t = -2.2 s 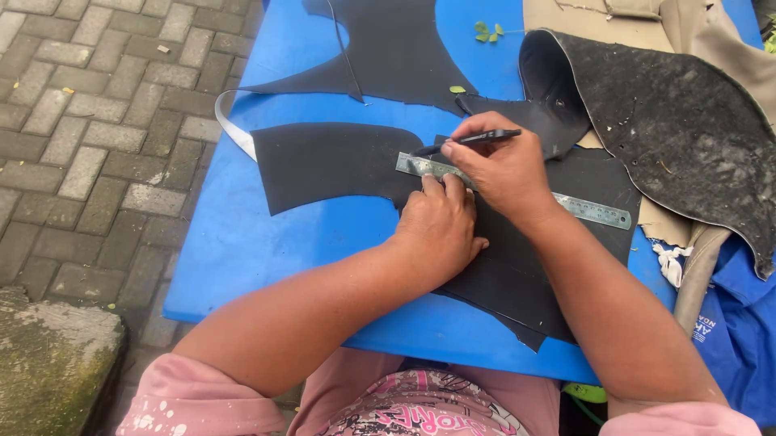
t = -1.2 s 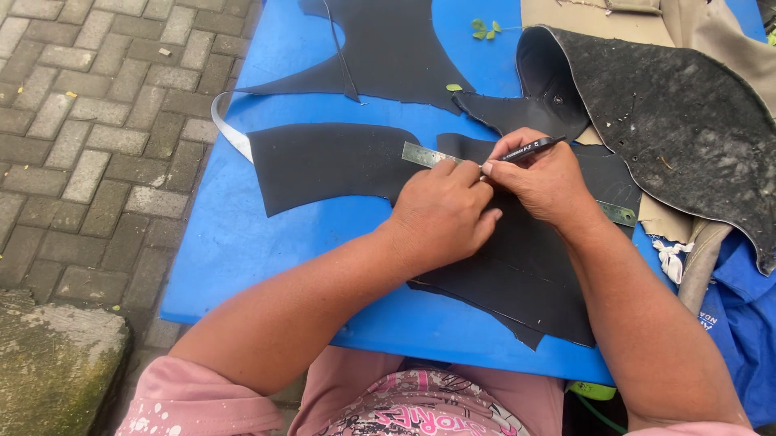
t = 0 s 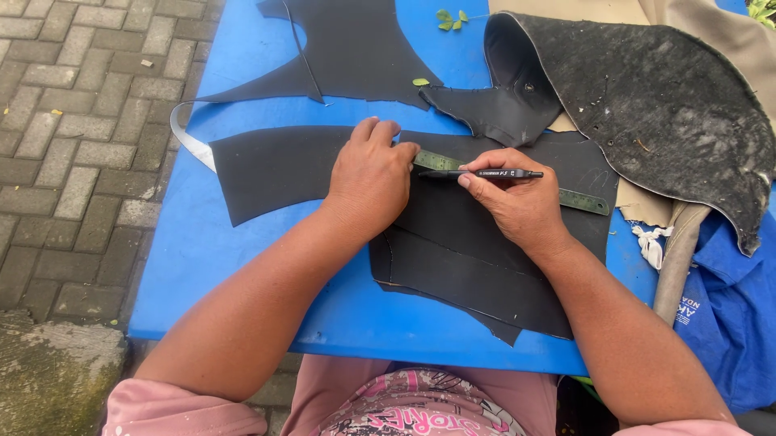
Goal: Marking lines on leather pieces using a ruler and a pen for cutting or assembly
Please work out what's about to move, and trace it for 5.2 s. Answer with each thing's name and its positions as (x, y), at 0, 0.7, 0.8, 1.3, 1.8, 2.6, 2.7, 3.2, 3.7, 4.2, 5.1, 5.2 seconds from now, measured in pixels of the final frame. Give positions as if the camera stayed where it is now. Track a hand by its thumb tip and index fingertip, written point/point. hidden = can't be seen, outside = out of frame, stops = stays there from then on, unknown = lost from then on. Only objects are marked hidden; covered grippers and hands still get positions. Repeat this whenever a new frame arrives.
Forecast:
black pen: (481, 174) (585, 153) (578, 154) (607, 152) (634, 149) (644, 142) (646, 136) (496, 164) (575, 159) (644, 160) (484, 209) (480, 206)
metal ruler: (493, 178) (487, 177) (490, 178) (485, 174) (471, 174) (463, 177) (461, 177) (456, 177) stops
left hand: (405, 164)/(411, 153) (406, 169)/(420, 157) (403, 166)/(421, 155) (408, 167)/(422, 152) (394, 168)/(425, 156) (406, 165)/(415, 153) (405, 163)/(419, 146) (469, 252)/(446, 189) (467, 249)/(447, 184) (464, 247)/(447, 184) (458, 245)/(438, 188) (447, 225)/(438, 171)
right hand: (460, 174)/(472, 164) (562, 156)/(565, 157) (555, 156)/(558, 156) (584, 156)/(586, 155) (609, 151)/(611, 149) (613, 144)/(626, 142) (623, 137)/(631, 132) (478, 163)/(491, 153) (563, 155)/(564, 155) (632, 165)/(631, 162) (475, 198)/(476, 200) (456, 199)/(461, 199)

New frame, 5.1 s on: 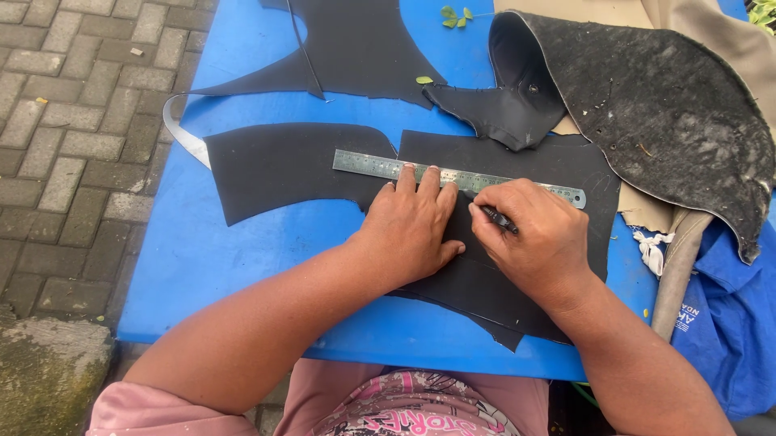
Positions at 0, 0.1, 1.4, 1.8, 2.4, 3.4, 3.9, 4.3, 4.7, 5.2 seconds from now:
black pen: (490, 212) (486, 210) (606, 158) (572, 154) (430, 155) (448, 147) (463, 144) (468, 145) (502, 139) (657, 153)
metal ruler: (458, 180) (459, 180) (502, 181) (487, 188) (487, 188) (489, 187) stops
left hand: (461, 248)/(442, 189) (450, 227)/(442, 172) (415, 184)/(434, 169) (396, 141)/(413, 136) (469, 271)/(430, 208) (462, 246)/(424, 199) (454, 245)/(422, 200) (455, 250)/(428, 197) (463, 251)/(431, 190) (468, 240)/(428, 188)
right hand: (481, 201)/(482, 202) (462, 201)/(468, 202) (586, 153)/(590, 154) (551, 148)/(565, 141) (415, 153)/(427, 140) (436, 141)/(448, 134) (449, 140)/(460, 131) (452, 142)/(464, 132) (487, 140)/(493, 127) (641, 148)/(646, 149)

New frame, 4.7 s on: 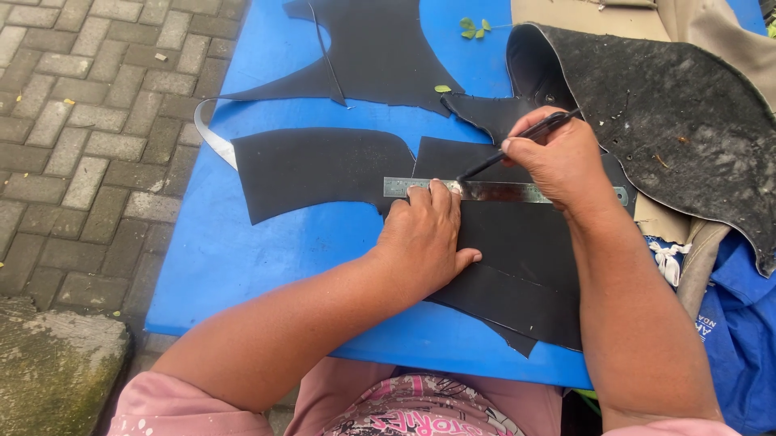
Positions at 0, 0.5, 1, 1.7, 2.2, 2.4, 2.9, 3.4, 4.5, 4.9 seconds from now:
black pen: (519, 144) (673, 161) (697, 165) (545, 195) (550, 190) (636, 168) (695, 162) (532, 175) (525, 179) (564, 178)
metal ruler: (506, 191) (510, 191) (513, 189) (508, 191) (510, 190) (508, 189) (510, 188) (522, 185) (513, 181) (518, 180)
left hand: (477, 253)/(447, 192) (482, 243)/(444, 191) (477, 241)/(455, 178) (472, 241)/(449, 187) (474, 241)/(450, 186) (477, 241)/(453, 179) (478, 240)/(450, 182) (433, 190)/(433, 164) (401, 165)/(418, 164) (474, 231)/(479, 173)
right hand: (504, 145)/(510, 133) (657, 156)/(662, 158) (685, 169)/(684, 165) (553, 197)/(562, 196) (527, 187)/(540, 180) (618, 169)/(619, 166) (687, 162)/(684, 157) (522, 173)/(530, 162) (519, 177)/(519, 175) (558, 176)/(555, 172)

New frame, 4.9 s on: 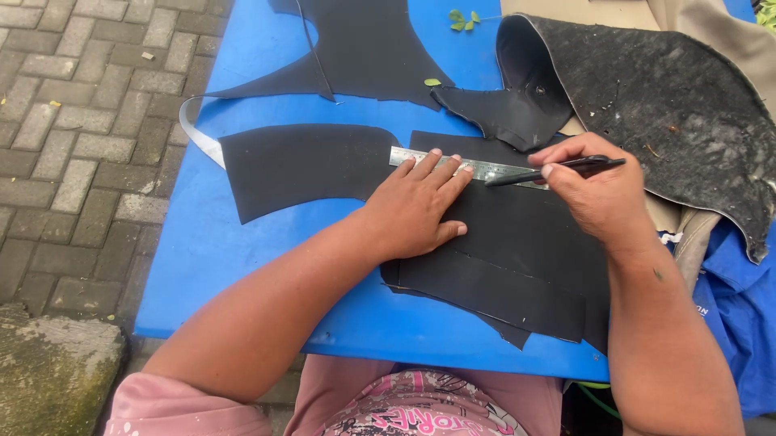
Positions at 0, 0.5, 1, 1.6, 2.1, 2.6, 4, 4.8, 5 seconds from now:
black pen: (555, 171) (692, 172) (688, 163) (661, 164) (567, 155) (422, 127) (636, 152) (664, 163) (621, 165)
metal ruler: (509, 174) (510, 173) (488, 169) (485, 170) (489, 173) stops
left hand: (466, 227)/(470, 168) (460, 230)/(464, 176) (459, 211)/(450, 154) (477, 241)/(473, 179) (487, 248)/(482, 184) (471, 232)/(430, 174) (469, 222)/(430, 179) (463, 218)/(426, 186) (464, 220)/(424, 190)
right hand: (549, 169)/(546, 166) (678, 168)/(673, 165) (668, 160)/(670, 155) (657, 164)/(647, 157) (552, 150)/(559, 144) (407, 113)/(418, 112) (627, 138)/(636, 144) (654, 166)/(652, 166) (615, 173)/(616, 177)

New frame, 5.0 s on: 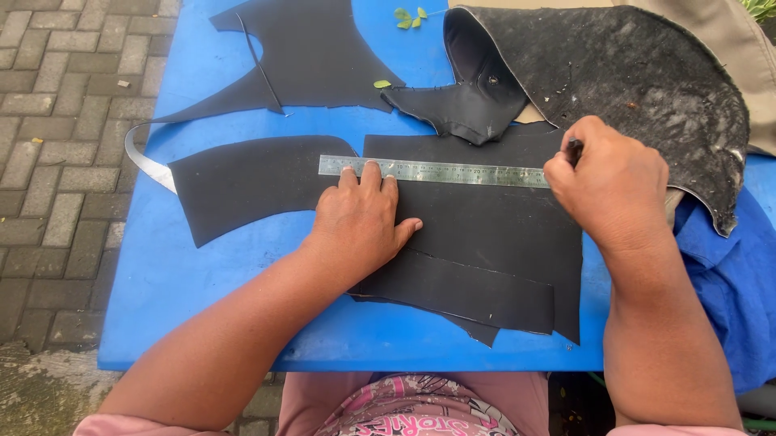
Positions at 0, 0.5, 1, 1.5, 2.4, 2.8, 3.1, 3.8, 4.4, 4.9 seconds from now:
black pen: (572, 150) (463, 214) (444, 216) (460, 210) (527, 174) (434, 163) (358, 143) (340, 161) (442, 162) (576, 165)
left hand: (422, 221)/(379, 195) (415, 227)/(382, 183) (412, 229)/(382, 185) (416, 227)/(383, 184) (419, 228)/(384, 182) (423, 228)/(391, 178) (422, 230)/(388, 179) (419, 230)/(385, 215) (421, 223)/(405, 216) (435, 249)/(433, 187)
right hand: (567, 159)/(569, 163) (443, 197)/(448, 198) (427, 219)/(428, 221) (448, 210)/(440, 213) (511, 173)/(507, 167) (421, 161)/(421, 151) (348, 144)/(342, 138) (327, 163)/(320, 162) (424, 169)/(417, 164) (565, 160)/(558, 163)

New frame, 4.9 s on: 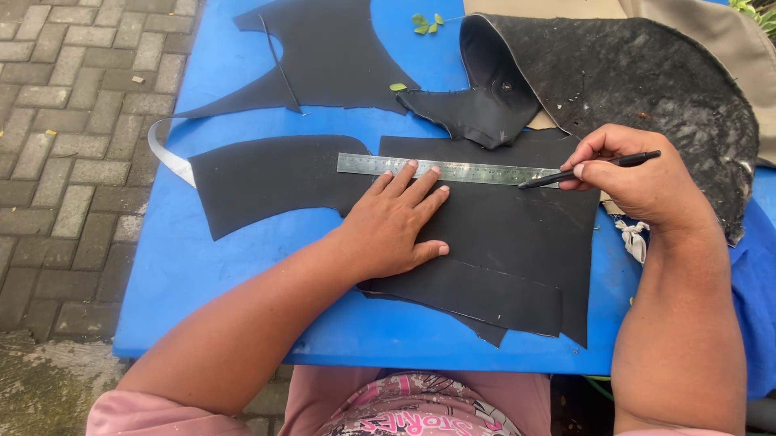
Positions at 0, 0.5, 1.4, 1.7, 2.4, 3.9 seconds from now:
black pen: (589, 170) (663, 152) (504, 162) (510, 161) (545, 155) (606, 161)
right hand: (579, 165)/(571, 168) (649, 146)/(645, 146) (488, 164)/(496, 151) (496, 158)/(500, 149) (531, 156)/(532, 147) (591, 176)/(590, 175)

